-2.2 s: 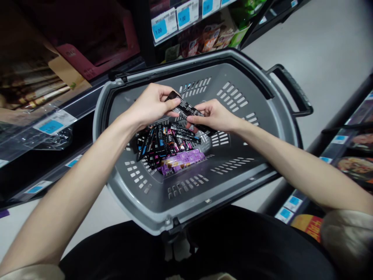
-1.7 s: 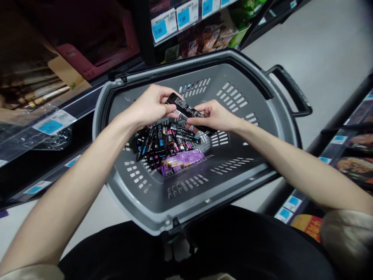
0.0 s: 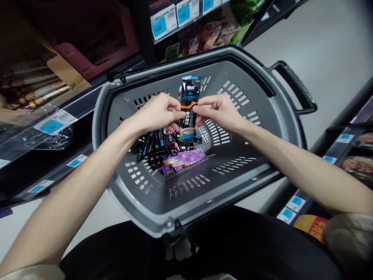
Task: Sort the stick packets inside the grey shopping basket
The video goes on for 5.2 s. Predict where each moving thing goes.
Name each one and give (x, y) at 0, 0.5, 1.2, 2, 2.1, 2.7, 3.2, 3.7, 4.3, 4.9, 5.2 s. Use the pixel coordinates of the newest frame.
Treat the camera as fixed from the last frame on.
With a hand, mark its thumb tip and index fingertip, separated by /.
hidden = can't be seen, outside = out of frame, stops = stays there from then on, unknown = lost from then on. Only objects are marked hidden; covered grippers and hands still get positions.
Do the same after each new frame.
black and blue coffee stick packet: (188, 110) (189, 110) (189, 112) (186, 114) (186, 114) (186, 115) (188, 113) (191, 93) (196, 91) (208, 118) (208, 118)
left hand: (191, 118)/(183, 116) (186, 117)/(183, 114) (191, 112)/(184, 112) (188, 112)/(181, 112) (187, 112)/(181, 111) (187, 112)/(182, 112) (186, 109)/(182, 108) (191, 110)/(184, 101) (194, 107)/(193, 99) (200, 109)/(196, 108) (201, 109)/(195, 106)
right hand: (190, 111)/(195, 115) (191, 109)/(191, 114) (191, 109)/(193, 116) (192, 115)/(195, 117) (191, 115)/(195, 117) (190, 117)/(197, 118) (189, 112)/(196, 114) (196, 97)/(196, 101) (192, 110)/(197, 110) (182, 128)/(181, 141) (183, 129)/(182, 142)

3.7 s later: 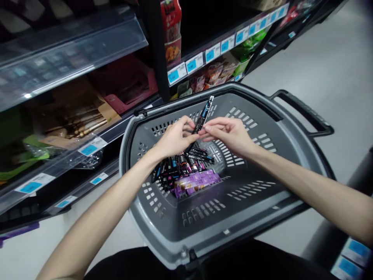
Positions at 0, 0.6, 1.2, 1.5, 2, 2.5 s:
black and blue coffee stick packet: (200, 123) (205, 121) (217, 144) (217, 144) (215, 142) (215, 123)
left hand: (201, 136)/(195, 129) (204, 134)/(203, 127) (209, 137)/(205, 134) (210, 137)/(204, 133) (207, 137)/(199, 136) (199, 131)/(206, 125)
right hand: (205, 128)/(205, 128) (202, 138)/(207, 136) (194, 152)/(193, 163) (195, 154)/(194, 164) (195, 153)/(198, 165) (197, 142)/(196, 144)

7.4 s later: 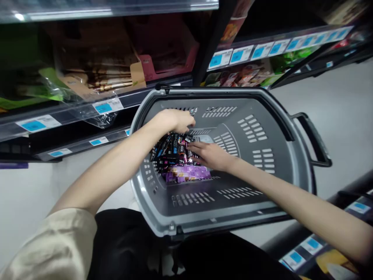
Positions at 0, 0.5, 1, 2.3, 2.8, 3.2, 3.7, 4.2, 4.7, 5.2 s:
black and blue coffee stick packet: hidden hidden (204, 133) (211, 118) (206, 120) (209, 121) (210, 123) (206, 118) (211, 115) (214, 109)
left hand: (187, 131)/(191, 130) (187, 121)/(191, 120) (210, 126)/(207, 117) (215, 124)/(203, 113) (213, 126)/(196, 120) (212, 123)/(198, 123) (214, 118)/(203, 121) (207, 116)/(196, 119) (209, 117)/(196, 122) (204, 122)/(198, 124)
right hand: (193, 157)/(186, 150) (179, 144)/(174, 146) (219, 115)/(217, 118) (210, 127)/(214, 122) (210, 125)/(210, 125) (210, 122)/(211, 125) (210, 120)/(212, 128) (208, 127)/(209, 123) (210, 123)/(214, 121) (214, 118)/(218, 118)

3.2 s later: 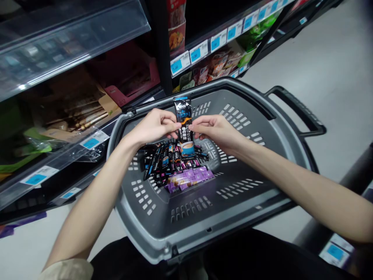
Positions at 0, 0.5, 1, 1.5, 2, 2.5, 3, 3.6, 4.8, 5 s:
black and blue coffee stick packet: (185, 127) (187, 128) (182, 124) (186, 120) (187, 114) (185, 110) (187, 111) stops
left hand: (187, 128)/(176, 132) (188, 123)/(181, 128) (182, 122)/(174, 128) (184, 123)/(175, 130) (181, 129)/(178, 131) (179, 126)/(175, 127) (182, 128)/(177, 128) (183, 129)/(177, 130) (180, 125)/(177, 127) (180, 124)/(178, 125)
right hand: (186, 128)/(190, 129) (185, 126)/(191, 132) (186, 132)/(188, 128) (188, 128)/(192, 124) (188, 123)/(194, 120) (187, 128)/(191, 123) (190, 128)/(192, 121) (189, 127)/(192, 125) stops

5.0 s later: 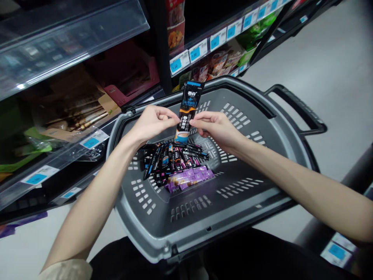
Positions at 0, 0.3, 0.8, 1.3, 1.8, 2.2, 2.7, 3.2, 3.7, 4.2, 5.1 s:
black and blue coffee stick packet: (187, 113) (186, 115) (185, 116) (189, 114) (195, 105) (195, 108) (194, 99) (210, 125) (212, 125) (205, 122) (203, 113)
left hand: (180, 123)/(178, 124) (180, 122)/(178, 123) (178, 123)/(176, 124) (182, 123)/(177, 120) (195, 138)/(189, 121) (183, 136)/(186, 117) (185, 122)/(185, 112) (191, 123)/(191, 114) (196, 124)/(188, 113) (191, 120)/(172, 112) (189, 111)/(181, 112)
right hand: (187, 122)/(192, 124) (186, 124)/(191, 124) (185, 125)/(191, 125) (187, 123)/(194, 124) (192, 114)/(198, 118) (186, 125)/(194, 126) (186, 127)/(194, 123) (178, 142)/(181, 143) (181, 133)/(180, 141) (180, 133)/(180, 133) (188, 121)/(185, 123)

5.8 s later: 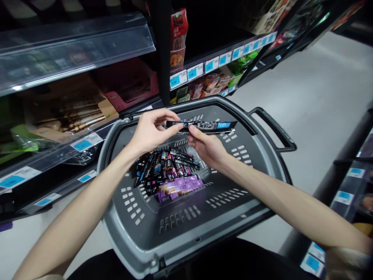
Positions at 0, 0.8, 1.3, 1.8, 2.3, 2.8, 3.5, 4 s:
black and blue coffee stick packet: (201, 127) (189, 128) (188, 128) (188, 128) (192, 126) (193, 127) (197, 129) (200, 124)
left hand: (185, 127)/(180, 122) (172, 126)/(171, 127) (184, 129)/(177, 129) (183, 129)/(176, 128) (183, 126)/(176, 118) (178, 119)/(169, 118) (182, 124)/(177, 120) (186, 155)/(186, 156)
right hand: (188, 127)/(187, 130) (182, 133)/(184, 133) (185, 131)/(184, 132) (185, 131)/(184, 133) (189, 124)/(186, 127) (184, 132)/(186, 130) (182, 133)/(182, 130) (194, 117)/(187, 124)

